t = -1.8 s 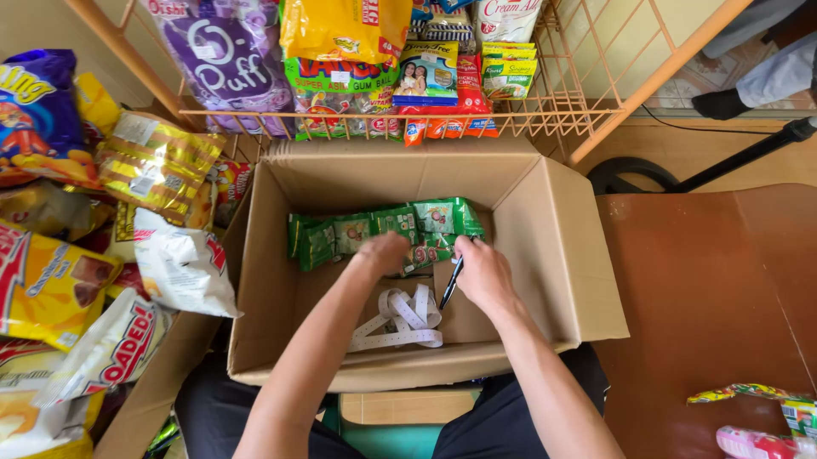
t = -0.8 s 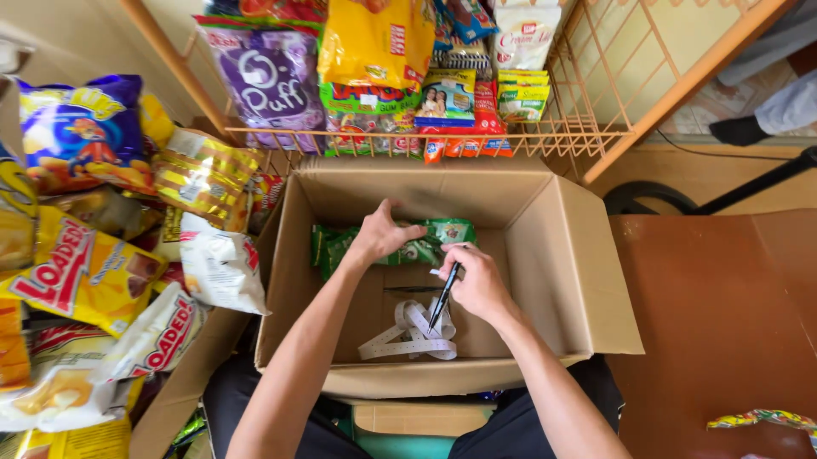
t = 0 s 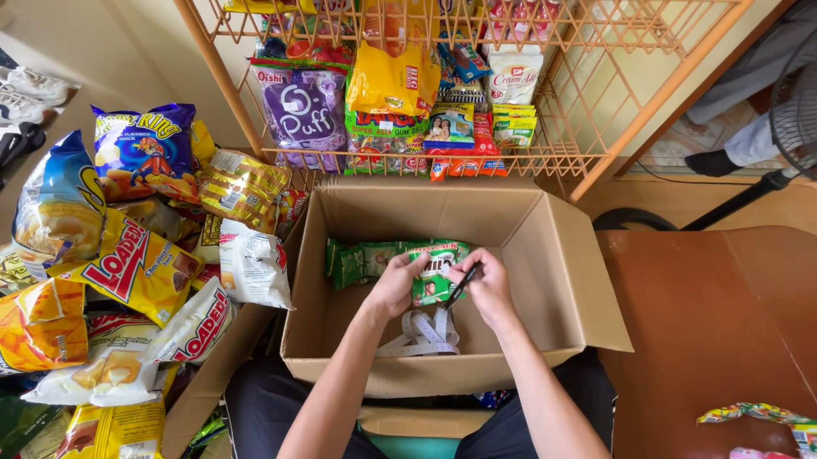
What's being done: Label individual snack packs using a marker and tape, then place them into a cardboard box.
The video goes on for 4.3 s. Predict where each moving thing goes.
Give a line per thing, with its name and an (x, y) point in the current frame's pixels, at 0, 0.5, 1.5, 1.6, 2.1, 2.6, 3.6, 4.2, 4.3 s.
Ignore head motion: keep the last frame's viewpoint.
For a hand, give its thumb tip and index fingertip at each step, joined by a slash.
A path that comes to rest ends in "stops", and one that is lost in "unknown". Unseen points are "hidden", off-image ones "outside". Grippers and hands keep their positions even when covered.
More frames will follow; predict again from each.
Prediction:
black marker pen: (462, 284) (448, 303) (481, 253) (481, 252) (515, 288) (500, 309) stops
strip of green Milo sachets: (428, 268) (432, 281) (434, 264) (436, 265) (444, 291) (440, 305) stops
left hand: (426, 250)/(436, 255) (445, 301)/(446, 288) (443, 265)/(442, 248) (446, 271)/(443, 253) (458, 314)/(453, 284) stops
right hand: (451, 271)/(466, 267) (456, 276)/(460, 280) (456, 243)/(480, 241) (458, 245)/(482, 240) (490, 266)/(456, 278) (454, 281)/(459, 287) (460, 279)/(466, 295) (459, 282)/(471, 304) (458, 281)/(472, 304)

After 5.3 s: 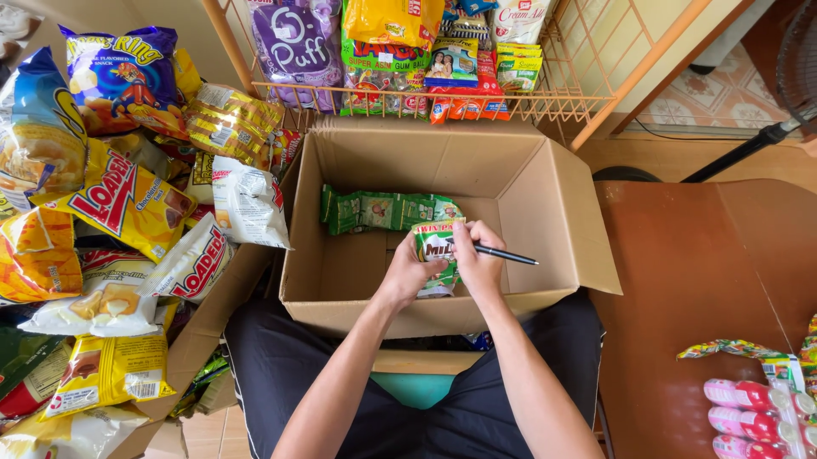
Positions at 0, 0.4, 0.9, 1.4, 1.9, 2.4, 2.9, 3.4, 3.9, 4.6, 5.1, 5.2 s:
black marker pen: (502, 254) (517, 219) (485, 162) (461, 201) (442, 273) (433, 247) (423, 219) (413, 189) (454, 267) (457, 231) (465, 218) (462, 220)
strip of green Milo sachets: (434, 249) (440, 244) (417, 167) (386, 153) (393, 167) (367, 91) (300, 83) (352, 97) (403, 187) stops
white label tape strip: (419, 284) (419, 284) (419, 284) (419, 284) (419, 284) (419, 284) (419, 284) (419, 284) (419, 284) (421, 234) (431, 227) (432, 230)
left hand: (447, 263)/(441, 234) (450, 264)/(448, 227) (413, 170)/(406, 146) (389, 145)/(361, 131) (398, 168)/(374, 149) (372, 99)/(349, 41) (300, 94)/(268, 2) (357, 93)/(318, 34) (401, 181)/(378, 155) (403, 191)/(385, 158) (427, 205)/(433, 207) (432, 218)/(432, 217)
right hand: (458, 225)/(469, 247) (483, 202)/(478, 217) (437, 154)/(461, 134) (434, 198)/(437, 208) (428, 266)/(434, 273) (417, 191)/(421, 185) (343, 223)/(339, 212) (395, 196)/(406, 162) (448, 277)/(449, 268) (443, 227)/(449, 218) (451, 210)/(457, 204) (451, 211)/(456, 204)

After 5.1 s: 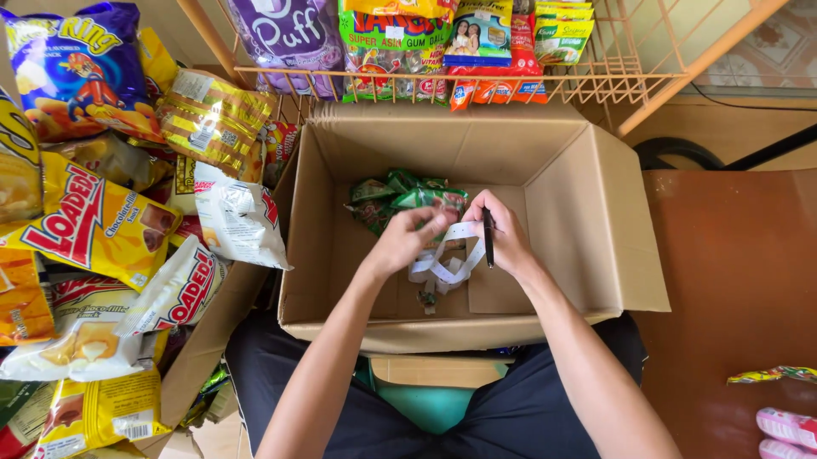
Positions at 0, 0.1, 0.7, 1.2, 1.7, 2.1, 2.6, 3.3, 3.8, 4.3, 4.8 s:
black marker pen: (488, 236) (485, 238) (467, 245) (474, 240) (465, 248) (457, 266) (481, 220) (519, 227) (504, 246) (509, 233) (508, 246)
strip of green Milo sachets: (411, 201) (414, 202) (415, 202) (415, 203) (429, 215) (432, 213) (433, 221) (438, 228) (433, 232) (438, 236) (440, 236)
white label tape strip: (449, 255) (450, 258) (442, 266) (439, 268) (442, 284) stops
left hand: (444, 221)/(451, 221) (450, 235)/(449, 231) (444, 231)/(441, 226) (447, 246)/(440, 222) (446, 254)/(431, 189) (442, 245)/(420, 181) (440, 225)/(408, 178) (453, 237)/(447, 206) (455, 247)/(450, 214) (458, 253)/(457, 220) (456, 252)/(454, 218)
right hand: (471, 226)/(479, 219) (472, 227)/(478, 220) (450, 232)/(465, 224) (465, 220)/(479, 219) (458, 215)/(462, 214) (457, 239)/(447, 232) (456, 217)/(483, 210) (508, 194)/(502, 187) (457, 210)/(462, 207) (466, 208)/(480, 235) (461, 209)/(467, 215)

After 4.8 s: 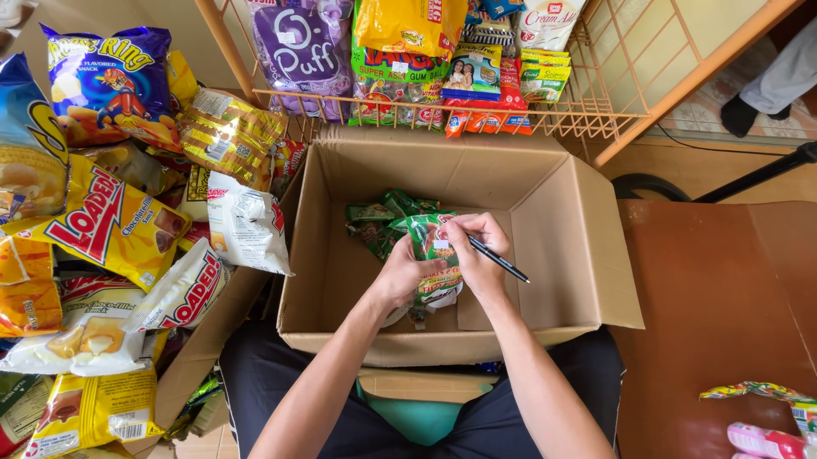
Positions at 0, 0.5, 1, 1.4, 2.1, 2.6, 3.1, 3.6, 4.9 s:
black marker pen: (495, 258) (498, 250) (499, 250) (515, 245) (507, 208) (440, 256) (410, 321) (409, 320) (472, 230)
strip of green Milo sachets: (431, 249) (431, 250) (432, 250) (433, 246) (424, 219) (397, 204) (405, 207) (413, 214) (400, 205)
white label tape strip: (439, 300) (439, 300) (439, 300) (439, 300) (439, 300) (439, 300) (425, 281) (429, 280) (439, 265)
left hand: (447, 264)/(445, 233) (448, 267)/(447, 232) (447, 267)/(447, 235) (447, 265)/(446, 232) (421, 189)/(431, 187) (389, 175)/(394, 167) (404, 184)/(406, 179) (415, 200)/(405, 209) (441, 217)/(424, 205)
right hand: (452, 222)/(458, 229) (457, 222)/(473, 249) (457, 223)/(472, 249) (471, 217)/(479, 242) (461, 185)/(468, 181) (422, 244)/(426, 248) (398, 316)/(394, 305) (404, 318)/(401, 311) (452, 213)/(465, 213)

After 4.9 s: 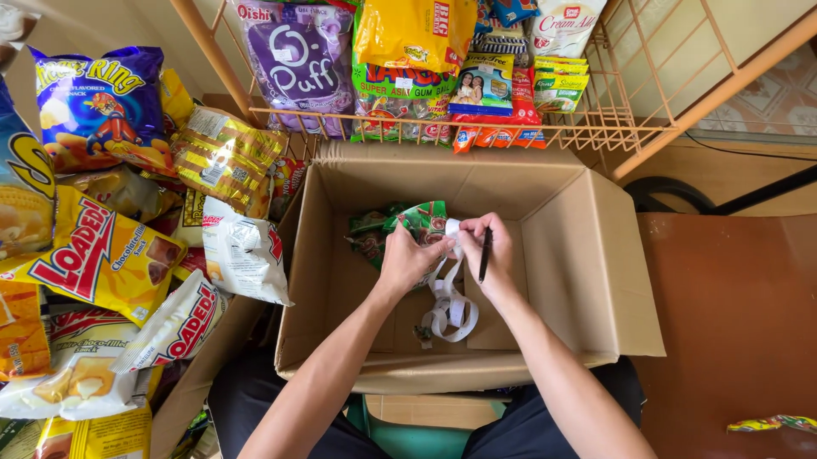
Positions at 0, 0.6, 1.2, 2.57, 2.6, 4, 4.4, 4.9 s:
black marker pen: (485, 252) (471, 266) (468, 265) (469, 260) (471, 260) (524, 230) (508, 228) (483, 251)
strip of green Milo sachets: (408, 227) (410, 225) (412, 226) (413, 226) (413, 225) (435, 247) (439, 245) (430, 239)
white label tape strip: (449, 291) (447, 286) (447, 293) (445, 291) (445, 292) (440, 321) stops
left hand: (452, 241)/(434, 226) (445, 237)/(431, 222) (447, 240)/(435, 224) (446, 243)/(434, 224) (446, 242)/(433, 223) (443, 260)/(448, 240) (455, 280)/(456, 250) (420, 224)/(426, 214)
right hand: (463, 233)/(478, 234) (458, 235)/(474, 234) (451, 234)/(467, 236) (462, 229)/(474, 232) (464, 228)/(476, 231) (492, 212)/(508, 214) (479, 217)/(494, 218) (468, 220)/(484, 226)

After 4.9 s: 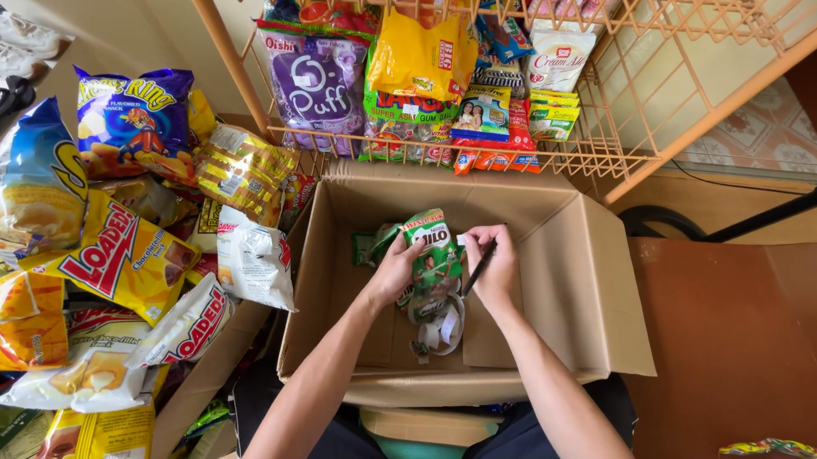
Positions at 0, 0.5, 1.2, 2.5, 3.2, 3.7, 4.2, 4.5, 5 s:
black marker pen: (480, 266) (446, 290) (477, 255) (497, 263) (495, 267) (525, 257) (519, 252) (505, 256) (516, 247)
strip of green Milo sachets: (430, 255) (426, 261) (436, 259) (438, 267) (437, 267) (441, 264) (436, 256) (431, 268) (428, 174)
left hand: (421, 240)/(427, 231) (416, 235)/(429, 236) (440, 260)/(436, 241) (451, 272)/(442, 242) (449, 272)/(440, 242) (451, 273)/(444, 240) (437, 251)/(449, 254) (429, 235)/(438, 238) (434, 192)/(422, 178)
right hand: (466, 236)/(481, 242) (441, 260)/(440, 260) (455, 245)/(474, 239) (458, 242)/(475, 264) (460, 243)/(478, 265) (504, 225)/(492, 237) (472, 241)/(490, 230) (456, 248)/(471, 235) (490, 225)/(490, 225)

